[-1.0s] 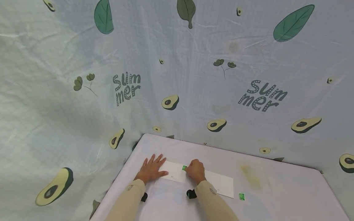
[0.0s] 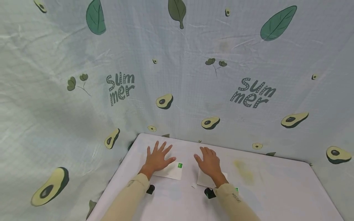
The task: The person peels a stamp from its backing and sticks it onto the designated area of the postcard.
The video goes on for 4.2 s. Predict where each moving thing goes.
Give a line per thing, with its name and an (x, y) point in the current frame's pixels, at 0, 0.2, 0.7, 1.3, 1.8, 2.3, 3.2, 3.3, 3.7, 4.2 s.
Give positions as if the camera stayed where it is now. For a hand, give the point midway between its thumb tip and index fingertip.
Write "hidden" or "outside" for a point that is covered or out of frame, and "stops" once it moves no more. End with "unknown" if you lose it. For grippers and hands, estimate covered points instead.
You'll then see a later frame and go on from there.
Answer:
left hand: (171, 152) (175, 150) (188, 154) (196, 160) (203, 167) (203, 172) (202, 175) (202, 175) unknown
right hand: (196, 152) (201, 150) (212, 152) (223, 159) (230, 169) (234, 179) (234, 188) stops

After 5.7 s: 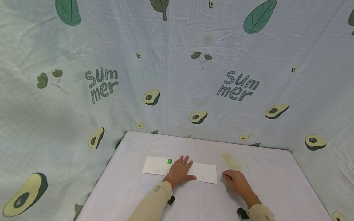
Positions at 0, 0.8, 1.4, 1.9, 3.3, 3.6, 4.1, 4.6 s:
green postage stamp: hidden (220, 167) (221, 161) (222, 157) (214, 157) (213, 158) stops
right hand: (220, 176) (218, 165) (219, 160) (219, 157) (212, 158) (210, 158) (208, 164) (208, 165)

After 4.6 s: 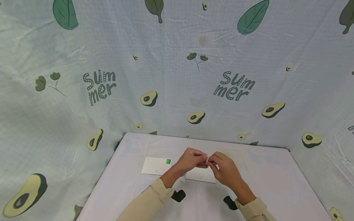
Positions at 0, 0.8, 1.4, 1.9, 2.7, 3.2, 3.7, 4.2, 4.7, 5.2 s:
green postage stamp: (207, 158) (209, 158) (209, 159) (209, 160) (207, 160) (205, 159) (204, 158) (204, 159) (210, 163) (211, 165)
white stamp backing paper: hidden hidden hidden (212, 161) (224, 161) (235, 166) (237, 172) (232, 182) hidden hidden
right hand: (205, 164) (207, 163) (208, 161) (211, 161) (224, 163) (234, 168) (236, 172) (235, 174) (218, 173) (211, 168)

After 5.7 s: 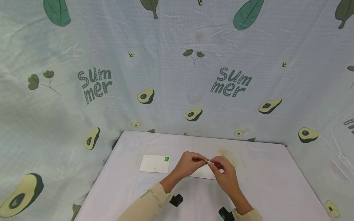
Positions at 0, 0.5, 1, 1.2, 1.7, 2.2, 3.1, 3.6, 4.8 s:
left hand: (205, 162) (207, 160) (207, 160) (206, 159) (204, 161) (189, 161) unknown

